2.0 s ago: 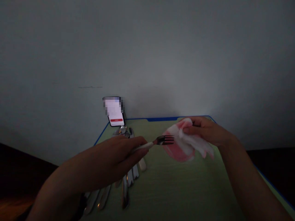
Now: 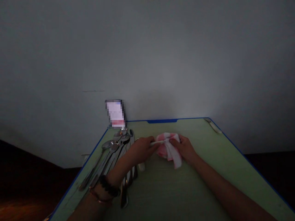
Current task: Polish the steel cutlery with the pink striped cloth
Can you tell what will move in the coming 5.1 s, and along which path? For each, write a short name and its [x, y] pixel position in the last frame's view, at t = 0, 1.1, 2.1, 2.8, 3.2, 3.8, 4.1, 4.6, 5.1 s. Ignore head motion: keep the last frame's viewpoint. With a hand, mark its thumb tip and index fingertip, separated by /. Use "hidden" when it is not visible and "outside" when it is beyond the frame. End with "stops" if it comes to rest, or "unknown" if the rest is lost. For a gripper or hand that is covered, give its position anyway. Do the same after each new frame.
white-handled steel fork: [161, 142] [162, 140] [155, 141] [157, 142] [160, 146] [159, 144] [159, 143] [159, 142] [160, 140]
pink and white striped cloth: [169, 147] [168, 140] [168, 139] [167, 151] [166, 159] [167, 157] [167, 157] [168, 153] [172, 152]
left hand: [159, 144]/[155, 147] [162, 143]/[162, 147] [155, 140]/[155, 140] [154, 137]/[156, 136] [159, 143]/[160, 143] [159, 142]/[157, 149] [159, 144]/[157, 151] [155, 136]/[154, 144] [155, 138]/[155, 133]
right hand: [171, 140]/[169, 140] [170, 133]/[167, 133] [174, 130]/[169, 135] [164, 146]/[163, 146] [162, 149]/[162, 152] [159, 148]/[162, 152] [160, 149]/[160, 151] [162, 145]/[165, 150] [167, 141]/[167, 146]

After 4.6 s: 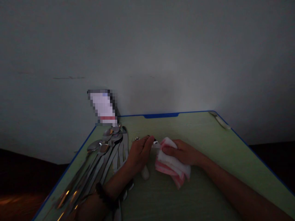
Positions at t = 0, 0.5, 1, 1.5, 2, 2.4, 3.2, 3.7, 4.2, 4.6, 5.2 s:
pink and white striped cloth: [172, 162] [178, 159] [176, 162] [174, 164] [171, 166] [172, 165] [172, 165] [171, 162] [172, 158] stops
left hand: [154, 138]/[152, 149] [153, 141]/[154, 134] [154, 142]/[151, 145] [159, 145]/[153, 155] [158, 144]/[152, 160] [160, 144]/[153, 158] [159, 143]/[150, 157] [154, 137]/[148, 153] [146, 133]/[151, 145] [154, 141]/[157, 134] [159, 146]/[157, 132]
right hand: [164, 151]/[167, 156] [170, 145]/[170, 150] [167, 149]/[170, 156] [165, 151]/[170, 159] [162, 157]/[165, 159] [163, 156]/[168, 162] [164, 157]/[168, 160] [165, 151]/[166, 155] [167, 148]/[165, 150] stops

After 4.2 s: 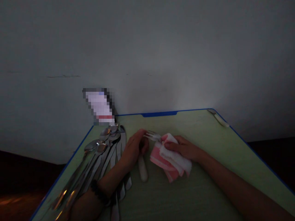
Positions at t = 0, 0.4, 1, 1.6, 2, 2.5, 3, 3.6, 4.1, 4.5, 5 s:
left hand: [144, 131]/[149, 143] [152, 139]/[155, 132] [157, 144]/[155, 130] [159, 149]/[160, 137] [159, 147]/[159, 138] [150, 136]/[151, 131] [151, 136]/[151, 132] [160, 145]/[158, 141] [159, 145]/[156, 140] [156, 142]/[151, 135] [152, 137]/[147, 129]
right hand: [165, 147]/[164, 148] [166, 147]/[165, 148] [166, 146]/[164, 147] [165, 147]/[166, 150] [165, 144]/[167, 151] [164, 145]/[161, 147] [164, 151]/[162, 151] [161, 151]/[165, 156] [161, 153]/[163, 156] stops

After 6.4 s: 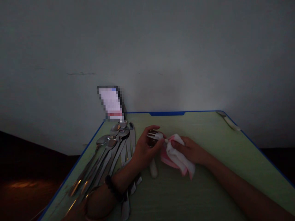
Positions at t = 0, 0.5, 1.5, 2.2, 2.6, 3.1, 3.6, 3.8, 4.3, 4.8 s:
white-handled steel fork: [166, 140] [169, 141] [186, 123] [192, 123] [191, 121] [194, 122] [197, 120] [202, 122] [205, 123] [203, 125]
pink and white striped cloth: [177, 156] [180, 159] [222, 148] [221, 122] [240, 132] [234, 135] [235, 136] [233, 139] [231, 140] [229, 141]
left hand: [164, 140]/[159, 128] [164, 141]/[167, 124] [176, 132]/[177, 121] [180, 129]/[181, 139] [186, 134]/[186, 120] [169, 135]/[174, 112] [165, 123]/[166, 109] [173, 127]/[176, 112] [187, 132]/[190, 117] [185, 131]/[186, 118]
right hand: [171, 144]/[170, 149] [174, 146]/[169, 147] [201, 129]/[190, 135] [211, 135]/[195, 115] [227, 142]/[205, 123] [221, 138]/[203, 121] [222, 134]/[208, 124] [217, 135]/[204, 127] [213, 138]/[205, 132] [212, 137]/[205, 134]

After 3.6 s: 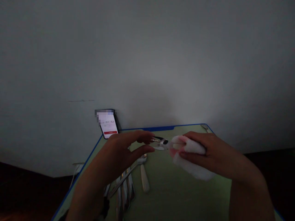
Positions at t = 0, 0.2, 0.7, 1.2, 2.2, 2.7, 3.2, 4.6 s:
white-handled steel fork: [171, 145] [173, 148] [174, 149] [174, 150] [173, 149] [171, 149] [169, 152] [162, 154]
pink and white striped cloth: [191, 156] [190, 158] [189, 159] [188, 159] [188, 160] [185, 160] [183, 163] [177, 164]
left hand: [151, 149]/[153, 138] [156, 152]/[158, 141] [162, 156]/[166, 145] [162, 155]/[164, 145] [162, 155]/[165, 145] [164, 157]/[167, 144] [161, 159]/[163, 147] [160, 158]/[161, 157]
right hand: [182, 156]/[178, 148] [180, 156]/[177, 150] [178, 158]/[177, 153] [178, 158]/[177, 154] [177, 157]/[177, 154] [175, 155]/[174, 152] [173, 161]/[171, 155] [167, 166]/[169, 161]

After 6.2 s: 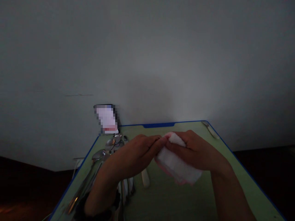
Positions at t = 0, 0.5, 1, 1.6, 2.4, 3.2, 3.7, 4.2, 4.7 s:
white-handled steel fork: hidden hidden hidden [161, 144] [163, 146] [161, 152] [156, 153] [162, 148] [163, 151]
pink and white striped cloth: [176, 159] [174, 164] [175, 165] [178, 163] [187, 164] [179, 166] [180, 170] [183, 161] [182, 163]
left hand: [165, 144]/[162, 154] [161, 141]/[154, 153] [166, 144]/[157, 154] [146, 135]/[144, 144] [154, 155]/[154, 138] [159, 152]/[153, 161] [163, 158]/[157, 161] [155, 153]/[153, 149] [161, 155]/[164, 150]
right hand: [167, 144]/[167, 152] [162, 150]/[162, 155] [161, 153]/[165, 158] [168, 155]/[170, 158] [176, 149]/[174, 154] [169, 163]/[168, 162] [166, 163]/[167, 165] [172, 155]/[171, 155] [169, 157]/[168, 155]

